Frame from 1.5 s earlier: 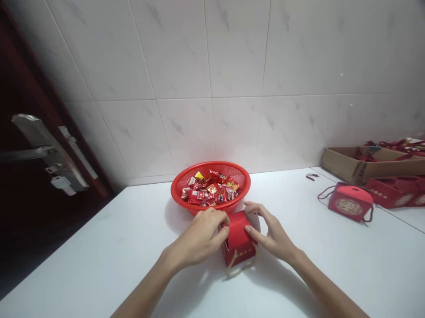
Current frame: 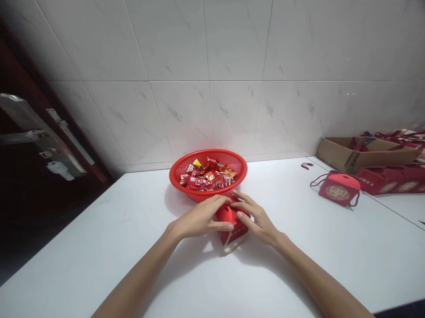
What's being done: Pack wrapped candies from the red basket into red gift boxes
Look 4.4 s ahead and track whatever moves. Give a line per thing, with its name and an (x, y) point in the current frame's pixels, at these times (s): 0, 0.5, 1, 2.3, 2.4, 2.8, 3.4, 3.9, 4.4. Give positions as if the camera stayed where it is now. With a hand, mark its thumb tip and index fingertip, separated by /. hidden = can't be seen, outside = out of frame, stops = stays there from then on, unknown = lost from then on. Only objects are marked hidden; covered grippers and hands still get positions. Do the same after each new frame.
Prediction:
red gift box with gold cord handles: (230, 222) (231, 222) (229, 223) (231, 225) (232, 225) (232, 224) (233, 227) (231, 231) (278, 212)
left hand: (235, 225)/(234, 211) (235, 217)/(230, 202) (232, 212)/(228, 205) (219, 213)/(221, 204) (220, 211)/(221, 202) (224, 218)/(224, 209) (215, 187)/(218, 184) (233, 208)/(236, 183) (237, 223)/(241, 202)
right hand: (238, 213)/(229, 207) (242, 201)/(240, 202) (241, 202)/(241, 202) (239, 214)/(236, 205) (239, 214)/(234, 208) (238, 215)/(235, 218) (245, 193)/(244, 187) (228, 196)/(225, 186) (288, 179)/(280, 176)

